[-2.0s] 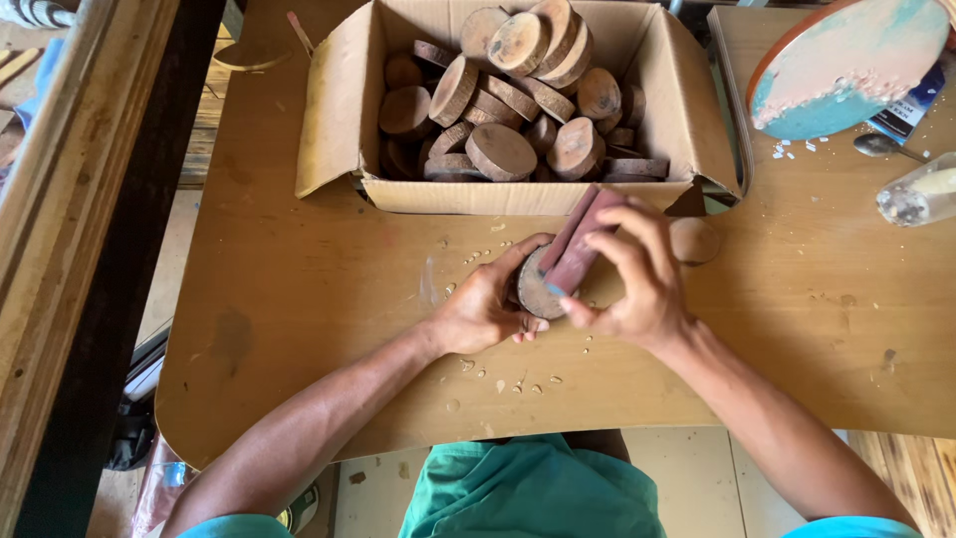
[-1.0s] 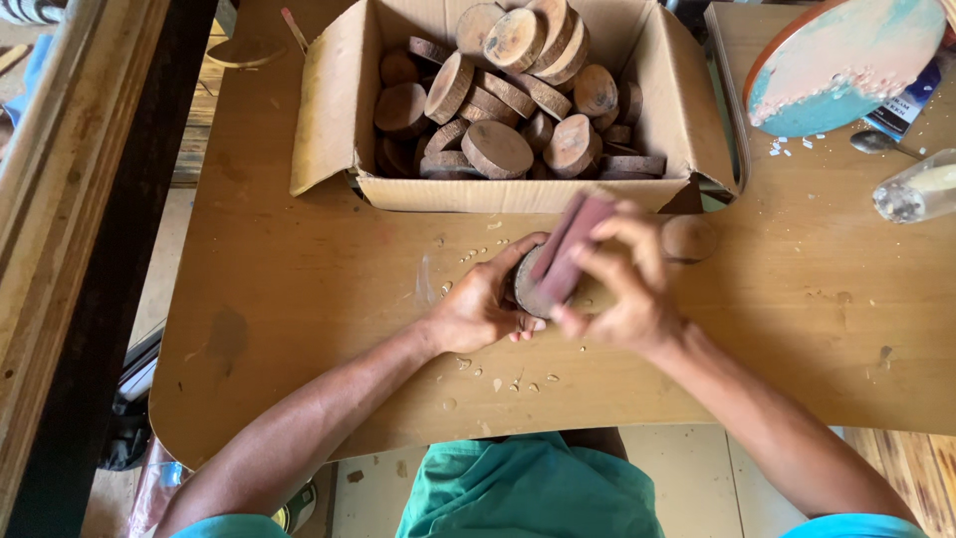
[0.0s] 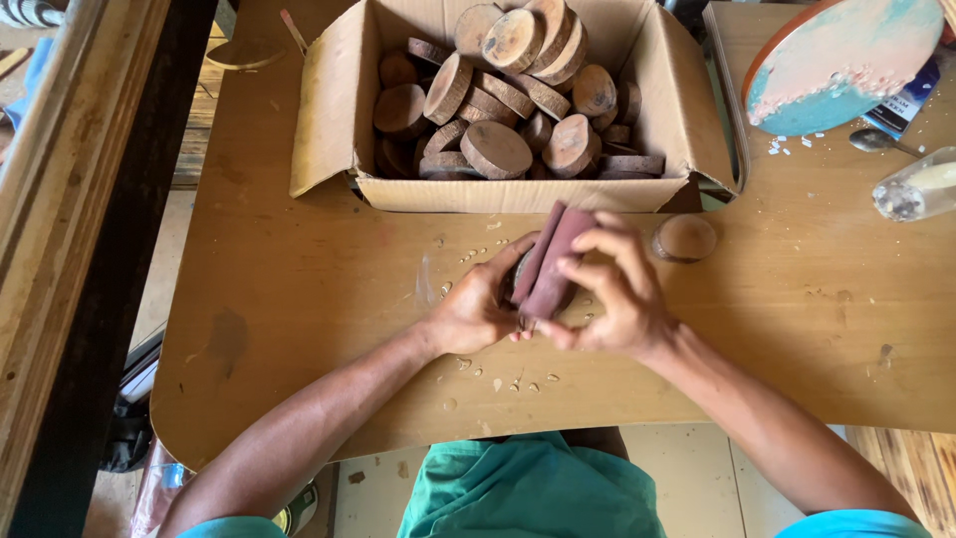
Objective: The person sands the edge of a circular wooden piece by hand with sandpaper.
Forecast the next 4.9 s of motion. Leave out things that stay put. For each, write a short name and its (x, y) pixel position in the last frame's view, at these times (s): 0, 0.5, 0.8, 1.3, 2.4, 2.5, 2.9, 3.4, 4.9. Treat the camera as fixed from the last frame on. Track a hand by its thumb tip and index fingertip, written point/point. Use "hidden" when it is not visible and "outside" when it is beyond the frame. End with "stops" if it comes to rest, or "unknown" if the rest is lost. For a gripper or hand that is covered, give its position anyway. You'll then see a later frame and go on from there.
maroon sandpaper roll: (554, 263) (571, 242) (573, 249) (579, 243) (556, 277) (565, 256) (563, 265) (547, 299) (571, 262)
right hand: (540, 322)/(563, 262) (552, 306)/(587, 243) (555, 314)/(590, 246) (566, 311)/(606, 207) (553, 353)/(576, 242) (562, 332)/(593, 221) (559, 342)/(585, 230) (552, 378)/(560, 268) (556, 334)/(587, 229)

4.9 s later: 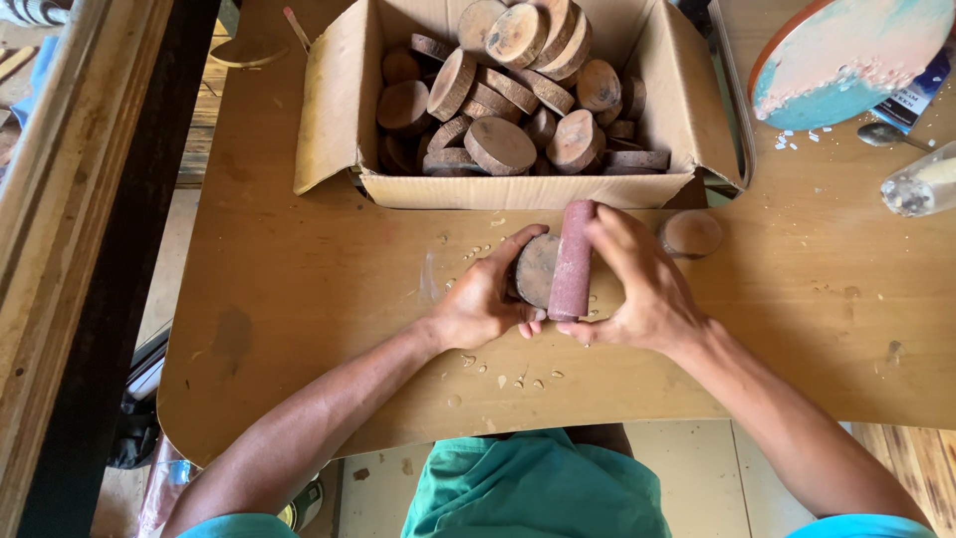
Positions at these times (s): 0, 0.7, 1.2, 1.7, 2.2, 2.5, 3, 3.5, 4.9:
maroon sandpaper roll: (574, 260) (583, 251) (567, 279) (556, 309) (565, 297) (559, 311) (551, 307) (567, 275) (577, 259)
right hand: (559, 332)/(590, 228) (557, 320)/(593, 230) (558, 355)/(571, 261) (541, 371)/(550, 293) (552, 359)/(565, 283) (546, 375)/(557, 299) (537, 375)/(545, 297) (549, 339)/(563, 260) (552, 323)/(577, 242)

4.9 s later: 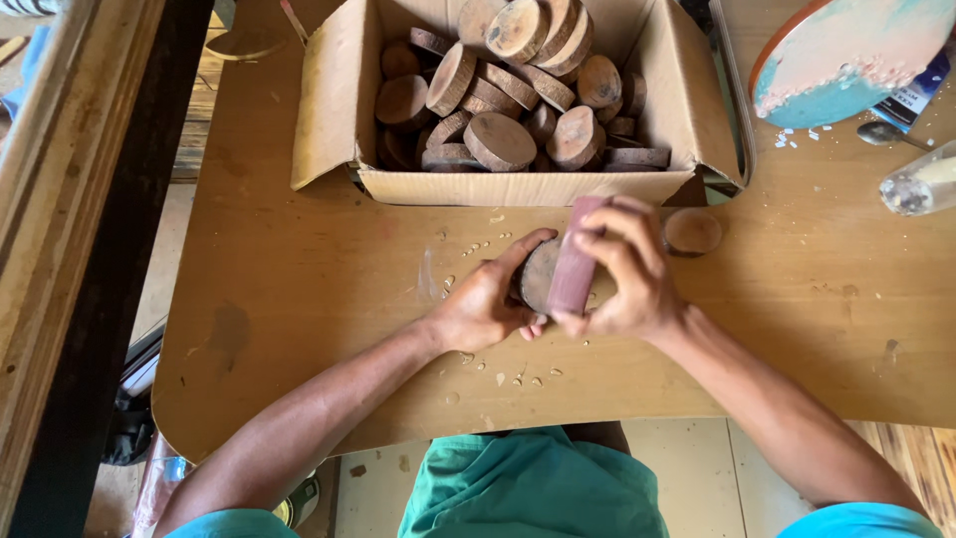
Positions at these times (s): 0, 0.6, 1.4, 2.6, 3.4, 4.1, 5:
maroon sandpaper roll: (578, 257) (549, 303) (544, 316) (573, 223) (569, 247) (548, 268) (533, 308)
right hand: (553, 321)/(578, 240) (537, 373)/(545, 290) (536, 385)/(539, 306) (538, 262)/(582, 202) (534, 293)/(572, 226) (512, 320)/(547, 247) (515, 380)/(527, 298)

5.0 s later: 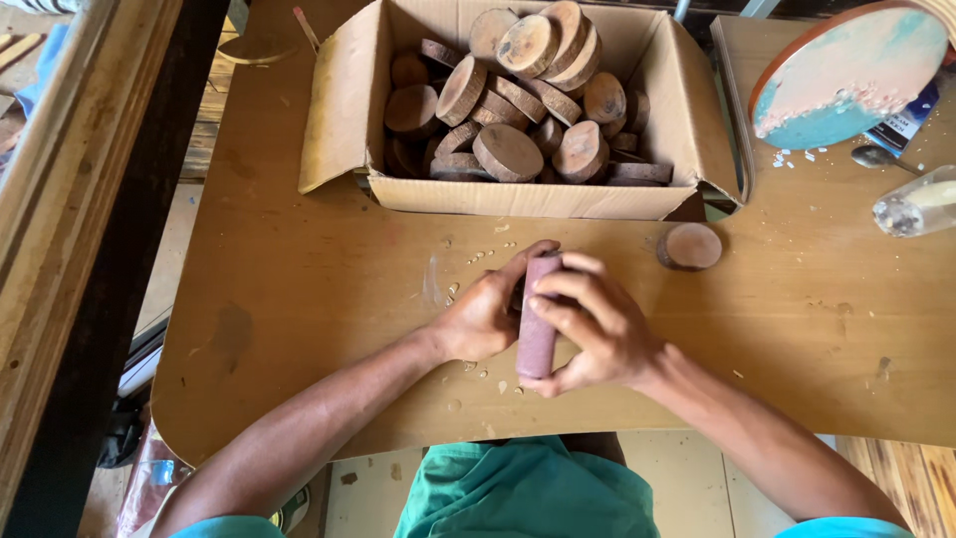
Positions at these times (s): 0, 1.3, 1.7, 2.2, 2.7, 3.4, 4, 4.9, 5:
maroon sandpaper roll: (539, 315) (553, 298) (548, 309) (565, 289) (580, 251) (544, 295) (568, 250) (575, 261) (573, 259)
right hand: (519, 386)/(534, 305) (534, 359)/(548, 285) (532, 377)/(543, 300) (541, 341)/(562, 274) (547, 298)/(579, 236) (521, 349)/(541, 280) (537, 303)/(572, 228) (546, 320)/(582, 246) (551, 320)/(582, 247)

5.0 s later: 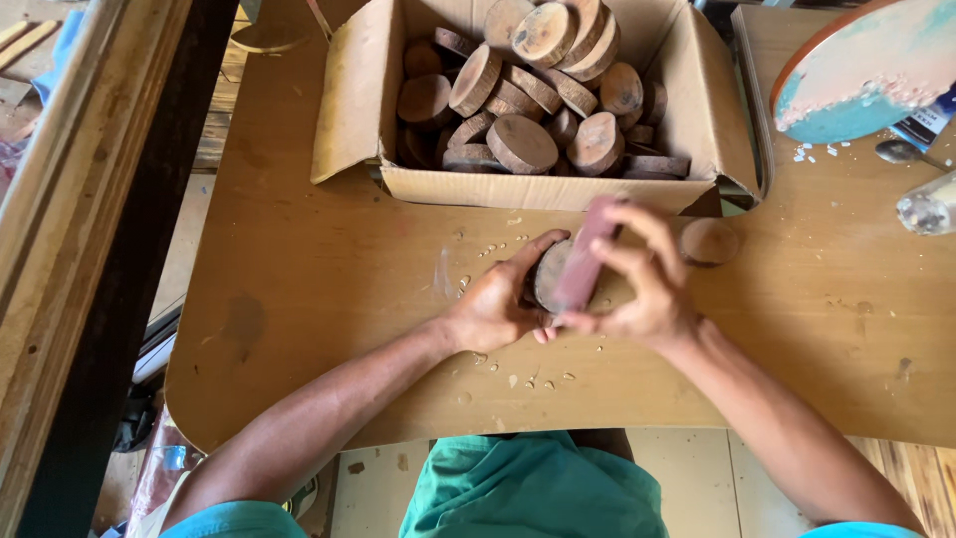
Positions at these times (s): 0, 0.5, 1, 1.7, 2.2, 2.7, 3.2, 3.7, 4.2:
maroon sandpaper roll: (586, 256) (570, 273) (555, 292) (590, 245) (591, 235) (586, 241) (583, 237) (562, 259) (572, 276)
left hand: (555, 323)/(573, 244) (547, 310)/(567, 235) (559, 311)/(576, 223) (557, 321)/(566, 234) (557, 319)/(566, 235) (558, 324)/(568, 244) (555, 324)/(569, 243) (558, 324)/(571, 241) (552, 312)/(566, 231)
right hand: (561, 317)/(594, 243) (546, 337)/(575, 266) (543, 355)/(573, 296) (567, 305)/(610, 252) (566, 293)/(610, 244) (557, 298)/(606, 253) (550, 289)/(598, 247) (530, 314)/(578, 266) (561, 343)/(586, 279)

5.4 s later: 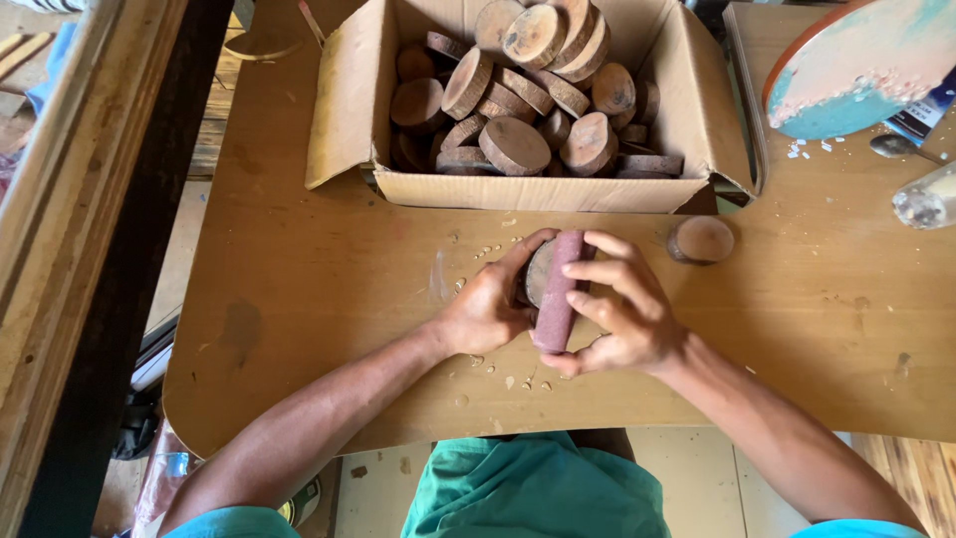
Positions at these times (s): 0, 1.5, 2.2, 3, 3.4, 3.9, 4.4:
maroon sandpaper roll: (559, 291) (604, 249) (574, 271) (563, 278) (553, 274) (566, 251) (591, 235)
right hand: (538, 361)/(570, 300) (574, 304)/(620, 255) (542, 326)/(590, 282) (536, 337)/(578, 287) (523, 335)/(564, 283) (527, 304)/(580, 260) (551, 278)/(601, 243)

